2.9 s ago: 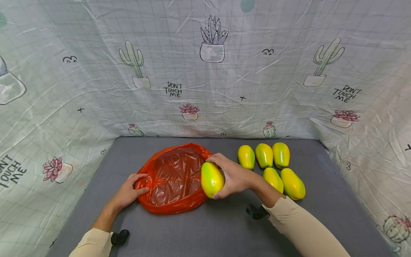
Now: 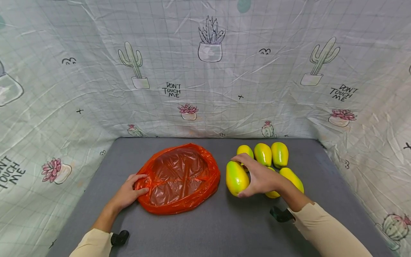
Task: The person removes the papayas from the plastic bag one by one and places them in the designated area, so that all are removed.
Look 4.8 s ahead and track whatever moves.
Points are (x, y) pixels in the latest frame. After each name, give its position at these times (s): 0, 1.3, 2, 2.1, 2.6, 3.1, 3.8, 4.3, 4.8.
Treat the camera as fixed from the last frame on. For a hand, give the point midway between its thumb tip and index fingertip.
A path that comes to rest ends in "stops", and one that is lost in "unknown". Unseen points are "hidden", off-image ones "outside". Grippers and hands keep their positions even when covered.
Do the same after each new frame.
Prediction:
yellow-green papaya: (237, 178) (248, 180) (254, 180) (254, 180) (255, 182) (254, 183) stops
right hand: (233, 178) (245, 177) (251, 178) (251, 178) (251, 180) (250, 182) stops

